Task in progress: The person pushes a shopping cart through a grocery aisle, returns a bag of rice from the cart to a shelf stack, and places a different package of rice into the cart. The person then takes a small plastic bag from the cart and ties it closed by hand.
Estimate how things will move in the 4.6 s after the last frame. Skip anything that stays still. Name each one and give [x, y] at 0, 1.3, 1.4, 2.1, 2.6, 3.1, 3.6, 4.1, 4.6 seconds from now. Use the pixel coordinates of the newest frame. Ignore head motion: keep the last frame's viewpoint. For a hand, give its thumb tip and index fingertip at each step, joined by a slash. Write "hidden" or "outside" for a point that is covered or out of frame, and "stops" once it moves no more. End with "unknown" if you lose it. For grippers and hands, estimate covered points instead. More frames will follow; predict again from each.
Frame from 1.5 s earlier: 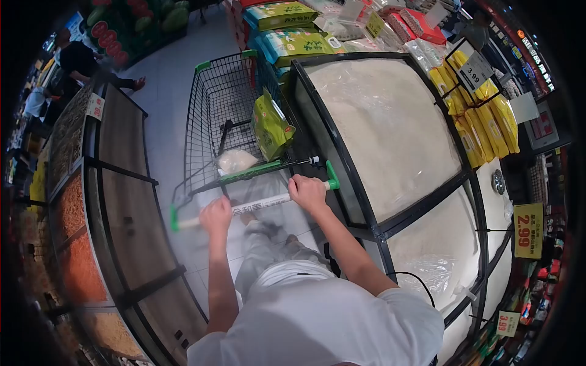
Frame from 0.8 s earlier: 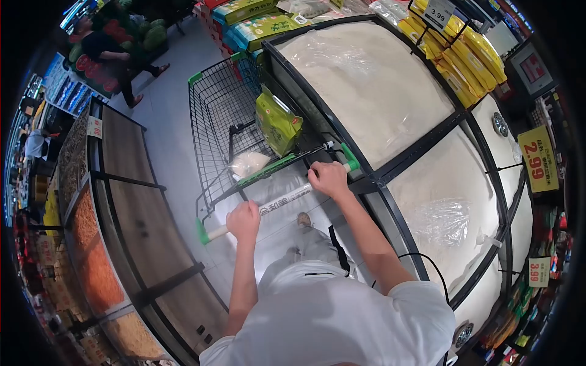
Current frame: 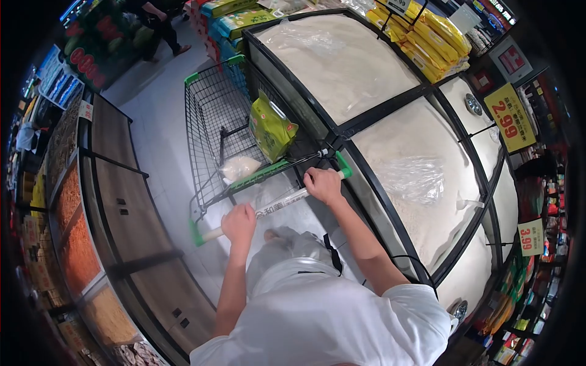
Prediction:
wire shopping cart with green trim: [243, 145] [315, 246] [317, 251] [339, 274] [317, 254] [301, 209] [281, 168] [252, 126] [226, 105]
left hand: [247, 205]/[246, 214] [318, 294]/[316, 300] [320, 298]/[318, 302] [331, 310]/[324, 313] [314, 311]/[311, 315] [304, 281]/[302, 287] [278, 238]/[277, 244] [258, 192]/[258, 199] [227, 163]/[228, 171]
right hand: [306, 175]/[312, 178] [368, 264]/[371, 261] [372, 270]/[375, 266] [379, 276]/[380, 275] [364, 282]/[366, 280] [356, 248]/[359, 248] [337, 206]/[340, 207] [313, 155]/[318, 159] [283, 131]/[290, 136]

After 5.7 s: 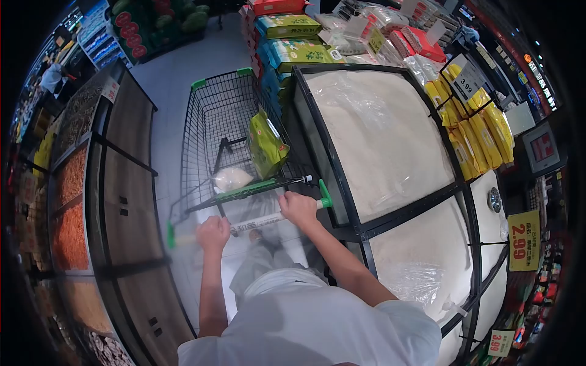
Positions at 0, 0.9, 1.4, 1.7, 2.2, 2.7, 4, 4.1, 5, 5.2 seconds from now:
wire shopping cart with green trim: [232, 151] [216, 103] [214, 92] [214, 86] [215, 87] [219, 82] [224, 87] stops
green and blue rice bag: [266, 146] [266, 146] [238, 72] [238, 71] [235, 74] [220, 64] [302, 24] [303, 29] [297, 44] [293, 46]
left hand: [225, 219]/[220, 227] [179, 143]/[181, 147] [180, 123]/[183, 126] [182, 115]/[185, 116] [181, 108]/[184, 107] [182, 102]/[183, 100] [272, 24]/[281, 28] [270, 29]/[280, 34] [229, 45]/[225, 52] [198, 66]/[193, 67]
right hand: [283, 198]/[288, 201] [236, 124]/[238, 125] [248, 84]/[254, 78] [244, 76]/[253, 66] [238, 67]/[242, 72] [221, 59]/[221, 64] [331, 10]/[330, 14] [331, 15]/[329, 19] [297, 39]/[306, 35] [297, 43]/[305, 40]

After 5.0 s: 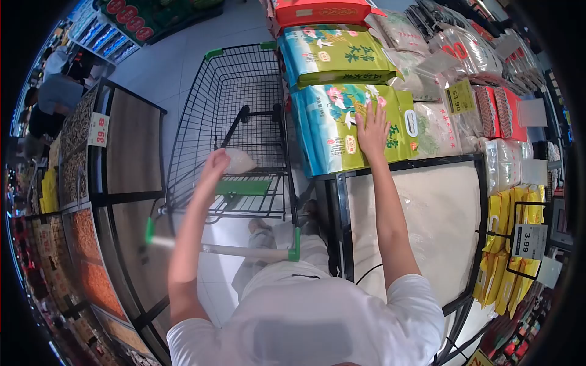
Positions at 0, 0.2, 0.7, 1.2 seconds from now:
wire shopping cart with green trim: [238, 142] [238, 142] [237, 144] [234, 130]
green and blue rice bag: [353, 126] [346, 128] [317, 132] [317, 132]
left hand: [228, 156]/[225, 150] [187, 201]/[180, 191] [168, 223]/[165, 219] [164, 205]/[161, 201]
right hand: [355, 116]/[371, 103] [354, 126]/[368, 115] [258, 229]/[266, 226] [250, 205]/[257, 207]

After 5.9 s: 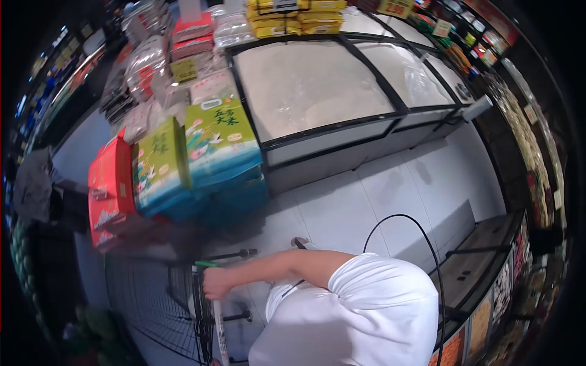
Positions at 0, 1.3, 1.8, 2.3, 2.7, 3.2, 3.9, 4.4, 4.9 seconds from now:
wire shopping cart with green trim: hidden hidden [203, 286] [203, 291] [196, 301] [201, 296] [200, 297] [197, 299] [195, 318]
empty clear plastic bag: [291, 108] [291, 108] [291, 108] [291, 108] [291, 108] [291, 108] [271, 100] [262, 119] [267, 113]

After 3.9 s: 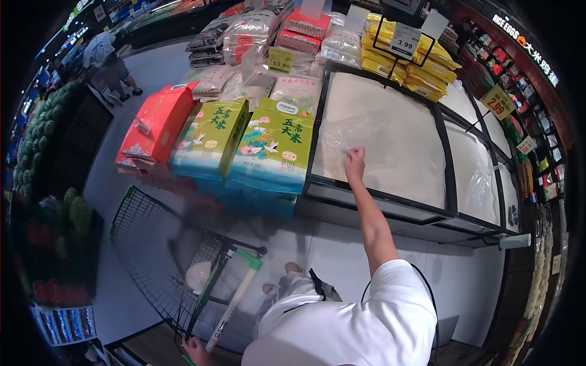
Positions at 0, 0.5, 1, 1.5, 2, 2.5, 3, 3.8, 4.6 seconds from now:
wire shopping cart with green trim: [179, 265] [174, 266] [162, 282] [152, 296] [126, 276] [104, 249] [87, 222] [92, 169] [113, 138]
red rice package: [139, 126] [139, 126] [139, 126] [139, 126] [139, 126] [139, 126] [139, 126] [139, 126] [131, 145]
empty clear plastic bag: [342, 139] [324, 153] [331, 153] [331, 153] [331, 153] hidden hidden hidden hidden
left hand: [195, 340]/[194, 339] [195, 340]/[193, 340] [192, 340]/[190, 339] [176, 342]/[176, 341] [142, 325]/[141, 324] [104, 303]/[105, 303] [80, 269]/[81, 270] [71, 203]/[71, 204] [85, 160]/[87, 157]
right hand: [350, 155]/[346, 153] [330, 169]/[336, 156] [218, 286]/[217, 281] [206, 294]/[212, 291] [168, 287]/[176, 287] [128, 282]/[137, 281] [96, 261]/[104, 261] [83, 211]/[87, 211] [125, 173]/[136, 182]

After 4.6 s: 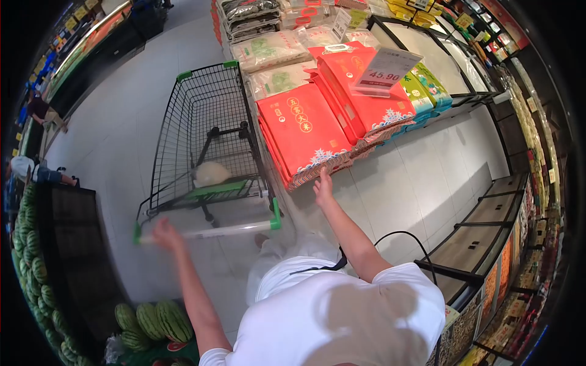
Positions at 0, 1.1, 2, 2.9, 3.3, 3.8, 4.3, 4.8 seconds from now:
wire shopping cart with green trim: [209, 151] [204, 144] [202, 148] [205, 143] [199, 143] [196, 138] [190, 142] [190, 142]
red rice package: [300, 128] [290, 114] [294, 121] [252, 110] [224, 166] [220, 192] [169, 157] [152, 114]
left hand: [167, 228]/[166, 220] [150, 210]/[148, 206] [150, 212]/[151, 209] [152, 205]/[150, 201] [162, 201]/[160, 198] [184, 198]/[191, 186] [233, 199]/[234, 181] [180, 125]/[182, 128]
right hand: [321, 167]/[320, 172] [297, 133]/[298, 140] [262, 96]/[277, 93] [252, 113]/[270, 102] [271, 190]/[291, 187] [291, 212]/[307, 227] [169, 128]/[199, 157] [148, 72]/[158, 86]

